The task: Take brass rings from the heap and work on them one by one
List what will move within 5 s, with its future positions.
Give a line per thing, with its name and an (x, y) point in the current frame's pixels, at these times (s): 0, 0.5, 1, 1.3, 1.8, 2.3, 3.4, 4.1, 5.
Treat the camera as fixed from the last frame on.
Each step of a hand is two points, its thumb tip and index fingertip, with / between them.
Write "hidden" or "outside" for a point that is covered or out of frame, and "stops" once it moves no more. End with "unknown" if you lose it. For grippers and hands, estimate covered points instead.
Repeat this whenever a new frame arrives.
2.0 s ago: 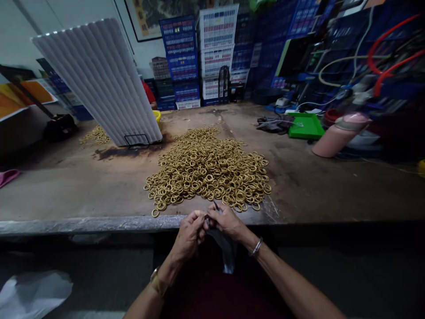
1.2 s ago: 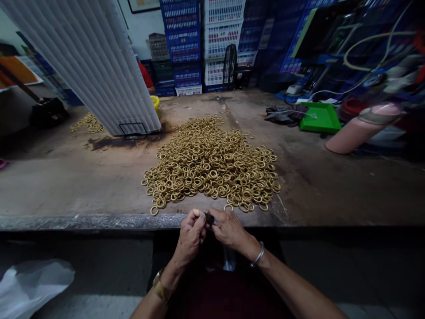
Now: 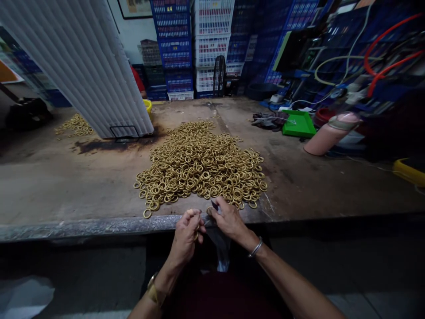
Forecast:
small black hand tool: (215, 206) (214, 213) (214, 206) (209, 219) (205, 221) (207, 212) (203, 176) (205, 206) (210, 210)
bunch of brass rings: (196, 235) hidden hidden hidden hidden hidden (186, 233) hidden (188, 244)
brass ring: (210, 212) (201, 215) (202, 218) (202, 218) (198, 219) (200, 223) hidden hidden hidden
left hand: (199, 214)/(201, 213) (204, 218)/(205, 222) (200, 217)/(202, 223) (199, 217)/(199, 224) (197, 217)/(197, 225) (197, 222)/(196, 230) (192, 213)/(192, 217) (193, 212)/(196, 218) (193, 218)/(194, 223)
right hand: (212, 209)/(213, 206) (203, 212)/(207, 216) (206, 209)/(206, 215) (206, 220)/(206, 225) (208, 225)/(204, 226) (210, 215)/(206, 213) (204, 181)/(202, 178) (197, 209)/(198, 214) (200, 210)/(200, 216)

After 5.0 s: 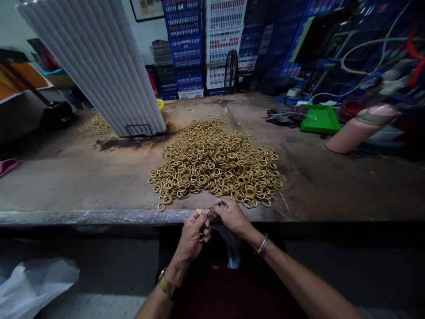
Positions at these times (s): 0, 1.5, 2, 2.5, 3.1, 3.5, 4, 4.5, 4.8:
small black hand tool: (222, 206) (201, 178) (217, 187) (218, 198) (216, 207) (210, 211) (203, 182) (210, 185) (213, 199)
brass ring: hidden hidden (205, 195) (207, 200) (209, 206) (205, 210) (199, 215) hidden hidden
left hand: (206, 213)/(207, 218) (225, 246)/(228, 243) (206, 197)/(205, 197) (210, 205)/(211, 207) (208, 205)/(209, 211) (206, 209)/(206, 216) (198, 212)/(200, 212) (197, 202)/(199, 205) (206, 201)/(207, 205)
right hand: (213, 206)/(212, 212) (205, 181)/(204, 180) (208, 192)/(209, 194) (208, 197)/(210, 202) (213, 207)/(212, 211) (214, 211)/(210, 210) (205, 184)/(206, 182) (209, 188)/(206, 185) (207, 200)/(205, 201)

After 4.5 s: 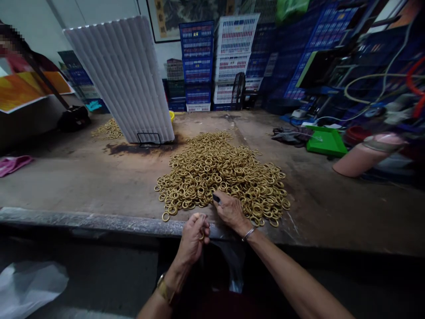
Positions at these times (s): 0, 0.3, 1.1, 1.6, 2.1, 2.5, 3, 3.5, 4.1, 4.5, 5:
small black hand tool: (216, 198) (220, 213) (233, 221) (227, 226) (221, 229) (235, 216) (234, 216) (233, 225) (234, 223) (222, 232) (254, 220)
bunch of brass rings: (201, 235) hidden hidden hidden hidden (213, 249) (213, 242) hidden hidden hidden (212, 250)
brass ring: hidden (212, 214) (221, 224) (219, 223) (218, 228) (219, 234) hidden hidden hidden hidden hidden
brass ring: hidden hidden hidden (239, 217) (239, 217) (234, 219) (228, 222) (222, 225) (222, 227) (220, 230) (221, 236)
left hand: (205, 215)/(206, 218) (214, 215)/(213, 219) (223, 223)/(221, 233) (217, 222)/(216, 229) (217, 225)/(217, 234) (216, 229)/(218, 235) (216, 222)/(217, 230) (222, 226)/(224, 232) (218, 226)/(219, 233) (218, 226)/(217, 235) (217, 229)/(219, 236)
right hand: (215, 201)/(212, 197) (214, 213)/(211, 214) (221, 219)/(222, 223) (223, 226)/(220, 230) (225, 233)/(219, 233) (235, 220)/(234, 215) (234, 218)/(235, 215) (222, 222)/(223, 227) (226, 221)/(225, 228) (224, 234)/(220, 237) (251, 223)/(250, 218)

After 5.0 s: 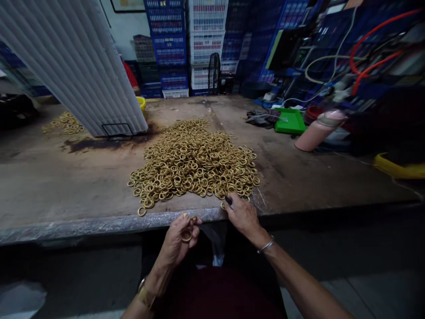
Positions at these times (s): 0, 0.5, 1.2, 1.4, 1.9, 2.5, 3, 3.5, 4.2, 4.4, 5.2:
small black hand tool: (228, 200) (216, 202) (210, 208) (208, 203) (201, 216) (204, 189) (199, 188) (211, 195) (210, 207) (205, 205) (199, 214)
brass ring: (224, 206) (213, 208) (198, 211) (199, 216) (196, 215) (189, 219) hidden hidden hidden hidden hidden
brass ring: hidden hidden hidden hidden hidden hidden hidden (199, 201) (198, 210) (194, 210) (193, 212)
left hand: (191, 215)/(194, 221) (198, 214)/(198, 217) (199, 213)/(199, 216) (196, 212)/(198, 222) (194, 212)/(195, 219) (188, 213)/(191, 218) (183, 210)/(186, 217) (191, 206)/(191, 200) (195, 214)/(198, 215) (195, 211)/(196, 219) (195, 212)/(194, 220)
right hand: (225, 204)/(225, 199) (216, 206)/(216, 204) (200, 208)/(203, 214) (199, 207)/(201, 213) (202, 218)/(200, 220) (203, 193)/(203, 190) (200, 191)/(199, 191) (199, 201)/(204, 203) (199, 206)/(201, 210) (196, 207)/(199, 212) (202, 216)/(198, 215)

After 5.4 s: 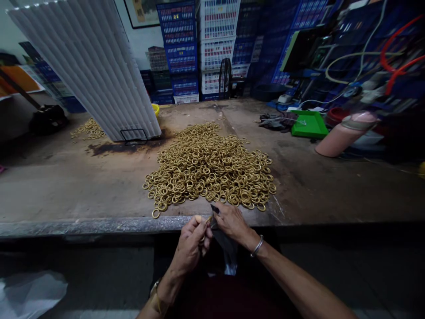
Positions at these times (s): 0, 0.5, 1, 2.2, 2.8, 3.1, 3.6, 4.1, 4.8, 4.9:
small black hand tool: (215, 209) (207, 198) (227, 196) (220, 205) (211, 217) (214, 207) (210, 215) (209, 196) (215, 196) (215, 200)
bunch of brass rings: (203, 237) (195, 234) hidden hidden hidden hidden hidden (192, 232) (194, 227) hidden
brass ring: hidden hidden (216, 206) (209, 211) (206, 212) (207, 214) (204, 219) hidden hidden hidden
left hand: (206, 221)/(207, 228) (195, 217)/(201, 219) (202, 208)/(202, 203) (207, 211)/(210, 217) (207, 211)/(206, 220) (204, 214)/(206, 222) (203, 217)/(204, 227) (194, 216)/(197, 218) (197, 208)/(198, 207) (199, 206)/(200, 204)
right hand: (217, 212)/(213, 209) (211, 200)/(208, 199) (214, 197)/(216, 201) (211, 204)/(211, 211) (213, 219)/(209, 219) (213, 212)/(209, 211) (211, 219)/(208, 223) (210, 200)/(210, 196) (211, 199)/(210, 197) (210, 201)/(209, 200)

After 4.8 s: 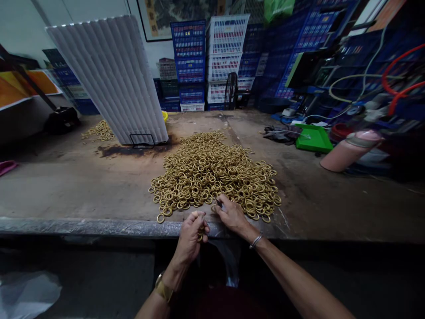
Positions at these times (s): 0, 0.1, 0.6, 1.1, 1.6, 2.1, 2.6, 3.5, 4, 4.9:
small black hand tool: (220, 204) (221, 208) (221, 210) (222, 201) (214, 214) (212, 197) (203, 190) (214, 204) (214, 205) (207, 215)
bunch of brass rings: (200, 235) hidden hidden hidden hidden (197, 227) (191, 224) hidden hidden hidden
brass ring: (214, 209) (212, 211) (210, 214) (210, 212) (208, 212) (202, 211) hidden hidden hidden hidden
left hand: (204, 215)/(204, 214) (205, 213)/(206, 212) (211, 212)/(211, 221) (207, 212)/(207, 219) (206, 209)/(206, 217) (199, 208)/(200, 217) (193, 210)/(195, 212) (200, 208)/(201, 212) (204, 210)/(205, 217) (201, 210)/(203, 216)
right hand: (216, 207)/(216, 204) (216, 209)/(215, 208) (211, 210)/(215, 213) (212, 206)/(214, 212) (212, 215)/(210, 219) (213, 199)/(211, 198) (204, 193)/(205, 191) (204, 204)/(205, 209) (204, 206)/(206, 210) (211, 217)/(207, 218)

